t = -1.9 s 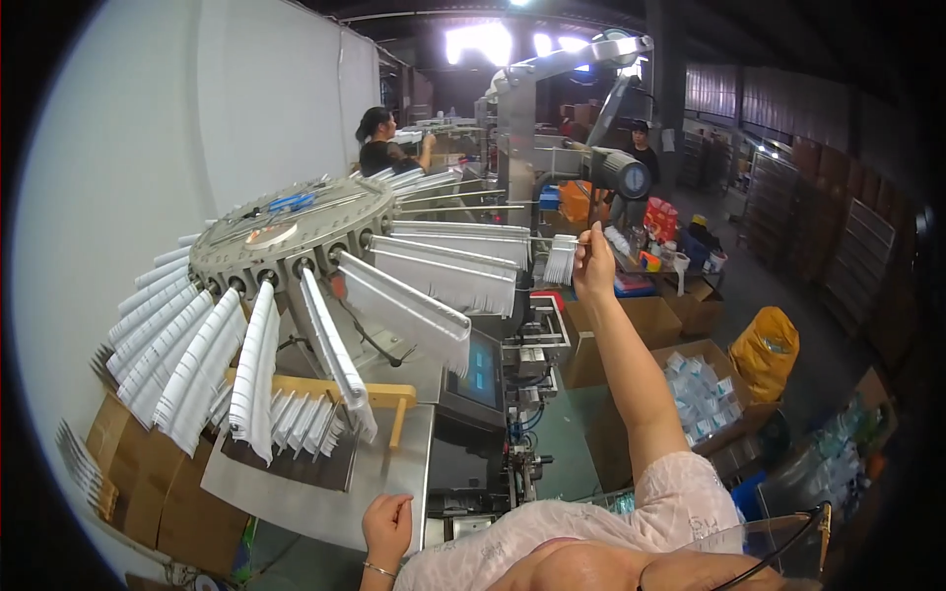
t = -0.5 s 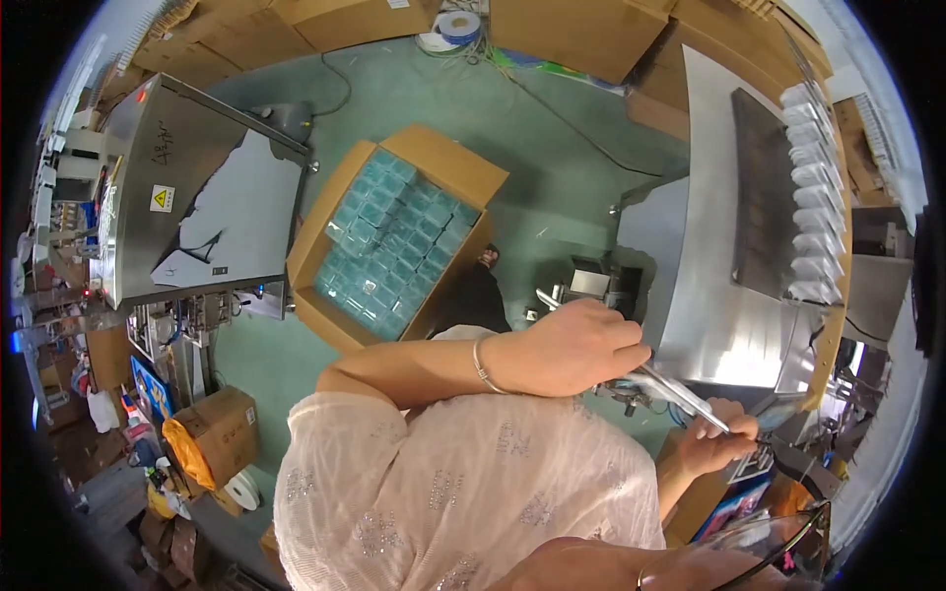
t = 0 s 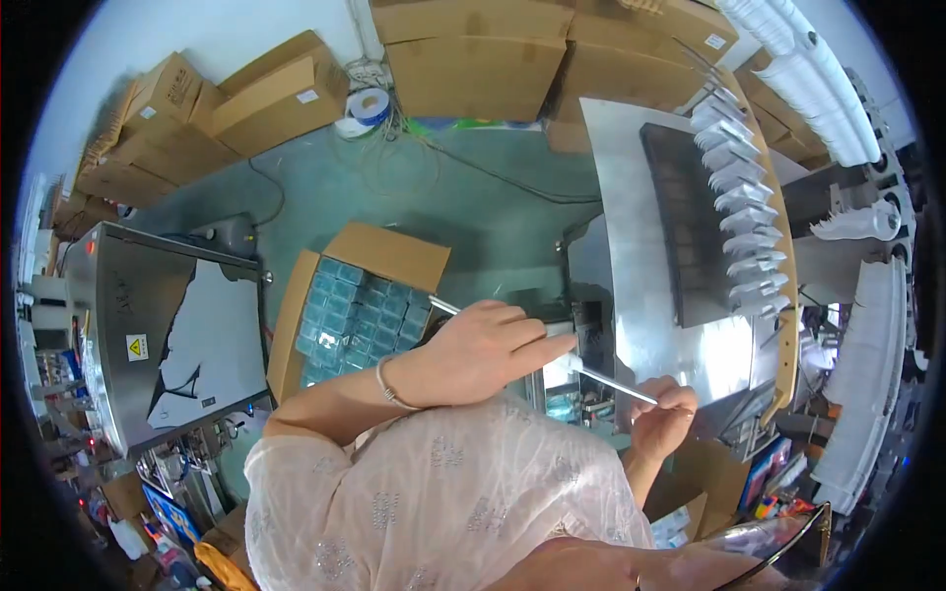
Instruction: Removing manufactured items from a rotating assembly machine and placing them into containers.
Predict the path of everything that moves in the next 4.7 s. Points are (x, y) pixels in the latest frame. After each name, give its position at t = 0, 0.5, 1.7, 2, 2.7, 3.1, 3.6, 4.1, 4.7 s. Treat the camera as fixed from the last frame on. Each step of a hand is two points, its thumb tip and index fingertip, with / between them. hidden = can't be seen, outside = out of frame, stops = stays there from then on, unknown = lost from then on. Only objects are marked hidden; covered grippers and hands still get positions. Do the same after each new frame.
thin metal rod: (550, 355) (566, 331) (651, 396) (678, 337) (648, 58) (658, 91) (656, 79) (639, 98) (664, 90)
row of white floss picks: hidden hidden (729, 141) (729, 141) (729, 141) (714, 141) (700, 154) (638, 91) (669, 65)
left hand: (530, 359)/(569, 338) (543, 327)/(581, 313) (621, 387)/(663, 397) (605, 282)/(670, 321) (725, 147)/(719, 151) (697, 135)/(696, 147) (724, 142)/(729, 159) (663, 126)/(673, 145) (725, 166)/(725, 171)
right hand: (689, 409)/(663, 404) (676, 384)/(656, 380) (532, 343)/(556, 349) (514, 348)/(535, 345) (583, 56)/(606, 38) (613, 93)/(634, 83) (613, 78)/(634, 70) (580, 96)/(601, 91) (597, 84)/(618, 81)

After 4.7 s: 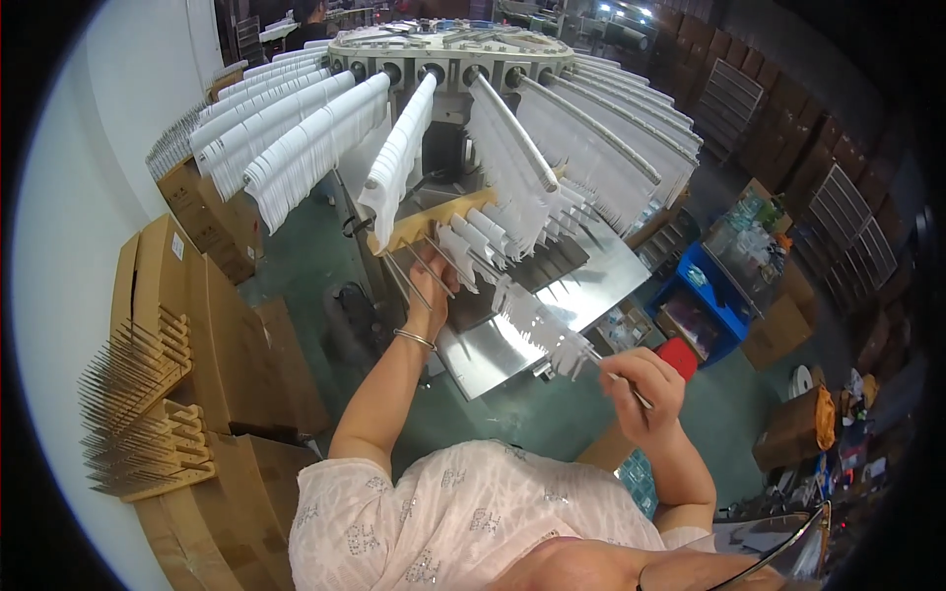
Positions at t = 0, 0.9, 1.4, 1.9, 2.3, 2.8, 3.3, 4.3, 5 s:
thin metal rod: (562, 328) (580, 343) (557, 321) (606, 354) (653, 373) (713, 283) (728, 285) (675, 172) (642, 144)
row of white floss picks: (541, 327) (585, 351) (538, 306) (612, 356) (661, 379) (726, 277) (734, 288) (682, 171) (652, 144)
left hand: (445, 251)/(451, 252) (450, 269)/(440, 241) (468, 259)/(460, 220) (523, 324)/(542, 285) (568, 378)/(556, 392) (695, 332)/(698, 342) (701, 246)/(702, 239) (636, 153)/(634, 148) (644, 158)/(644, 158)
right hand: (622, 375)/(611, 361) (657, 412)/(641, 406) (602, 363)/(592, 354) (693, 407)/(689, 400) (725, 354)/(723, 341) (683, 358)/(691, 352) (762, 339)/(761, 333) (712, 180)/(708, 178) (677, 154)/(675, 152)

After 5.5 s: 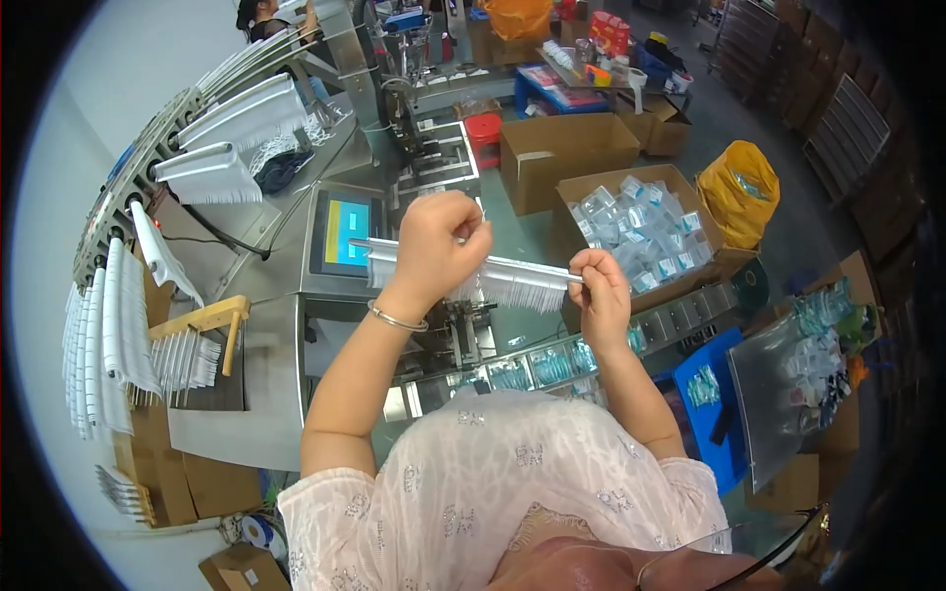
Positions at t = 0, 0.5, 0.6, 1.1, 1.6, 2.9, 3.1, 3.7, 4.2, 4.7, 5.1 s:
thin metal rod: (476, 262) (500, 242) (501, 235) (496, 196) (416, 36) (331, 53) (328, 58) (345, 47) (388, 37) (443, 46) (444, 246)
row of white floss picks: (479, 276) (497, 255) (497, 247) (493, 213) (413, 54) (271, 94) stops
left hand: (485, 224)/(470, 227) (382, 196)/(369, 187) (384, 204)/(391, 205) (390, 195)/(394, 194) (318, 68)/(317, 38) (363, 366)/(363, 359) (363, 370)/(362, 364) (374, 373)/(374, 365) (388, 374)/(388, 367) (387, 378)/(387, 370) (384, 296)/(384, 262)
right hand: (590, 266)/(578, 262) (615, 254)/(605, 248) (617, 243)/(608, 237) (612, 175)/(597, 178) (531, 31)/(514, 34) (370, 18)/(359, 40) (372, 20)/(362, 44) (393, 11)/(379, 33) (446, 8)/(444, 16) (543, 30)/(533, 39) (548, 186)/(539, 204)

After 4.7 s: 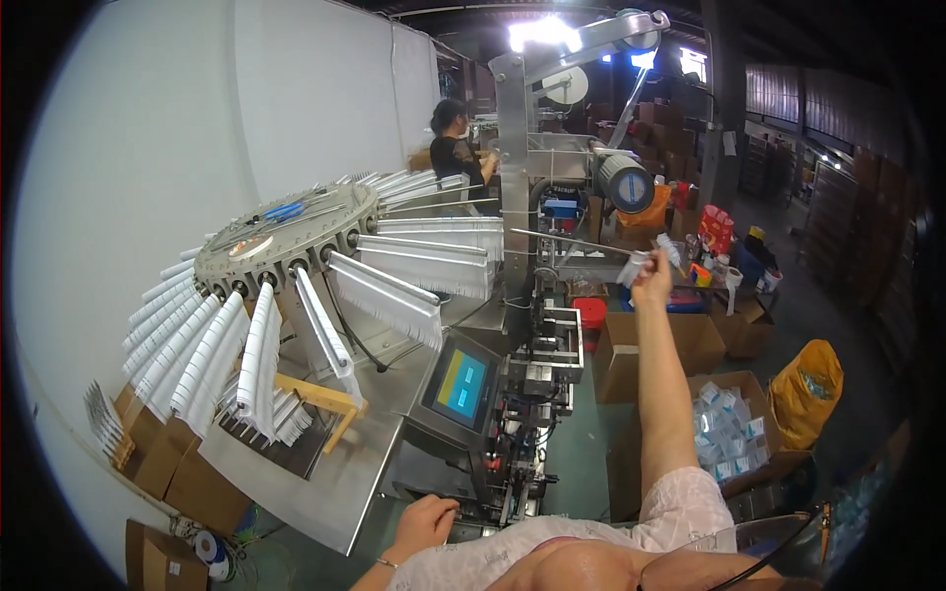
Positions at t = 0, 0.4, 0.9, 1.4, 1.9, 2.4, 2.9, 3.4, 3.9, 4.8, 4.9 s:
thin metal rod: (584, 244) (549, 426) (483, 517) (330, 527) (200, 464) (178, 445) (181, 449) (190, 462) (199, 473) (240, 529) (256, 549)
row of white floss picks: hidden (276, 403) (276, 403) (276, 403) (276, 403) (255, 401) (272, 408) (199, 475) (211, 478) (247, 541) (264, 553)
left hand: (453, 511)/(456, 506) (490, 451)/(507, 427) (472, 532)/(499, 500) (299, 553)/(335, 541) (241, 403)/(252, 398) (241, 418)/(245, 405) (262, 384)/(263, 395) (273, 376)/(286, 386) (257, 430)/(267, 419) (236, 462)/(240, 464) (253, 488)/(255, 483)
right hand: (666, 246)/(656, 254) (642, 392)/(631, 406) (452, 584)/(466, 571) outside/(331, 590) (168, 502)/(177, 504) (166, 467)/(164, 460) (165, 484)/(162, 474) (168, 506)/(164, 496) (170, 520)/(172, 514) outside outside

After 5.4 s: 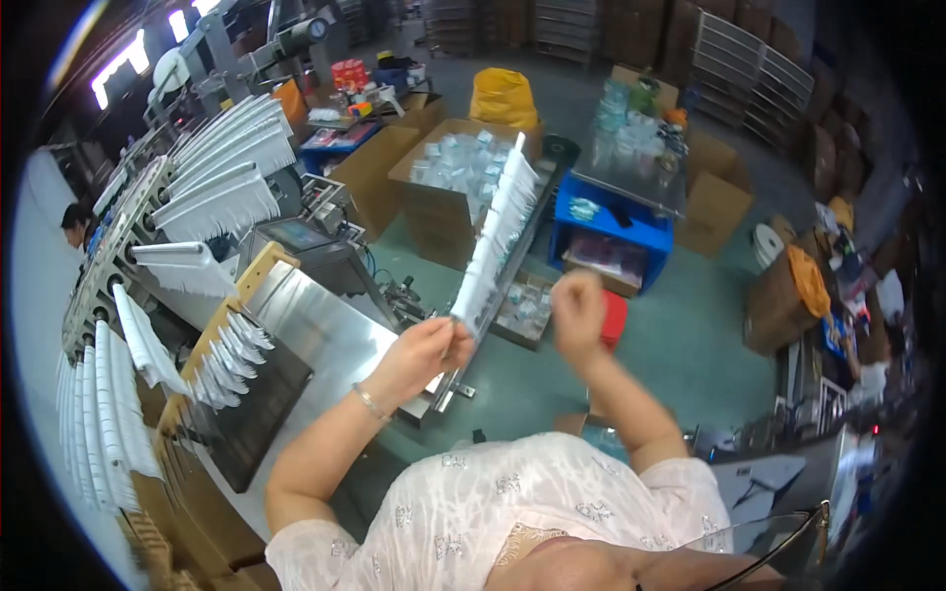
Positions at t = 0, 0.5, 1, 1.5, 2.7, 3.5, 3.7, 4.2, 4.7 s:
thin metal rod: (486, 241) (462, 163) (451, 154) (394, 136) (377, 126) (384, 146) (386, 145) (398, 127) (384, 143)
row of white floss picks: (495, 236) (459, 175) (455, 172) (397, 143) (382, 136) (391, 153) (392, 153) (402, 134) (388, 151)
left hand: (451, 323)/(464, 335) (498, 241)/(500, 240) (376, 168)/(377, 160) (332, 161)/(329, 156) (361, 144)/(358, 145) (354, 128)/(348, 131) (347, 130)/(340, 130) (350, 148)/(350, 144) (342, 171)/(340, 169)
right hand: (560, 288)/(562, 292) (540, 198)/(535, 194) (525, 122)/(517, 123) (454, 101)/(448, 102) (435, 96)/(429, 96) (435, 107)/(429, 108) (438, 107)/(432, 107) (444, 95)/(440, 93) (417, 106)/(413, 106)

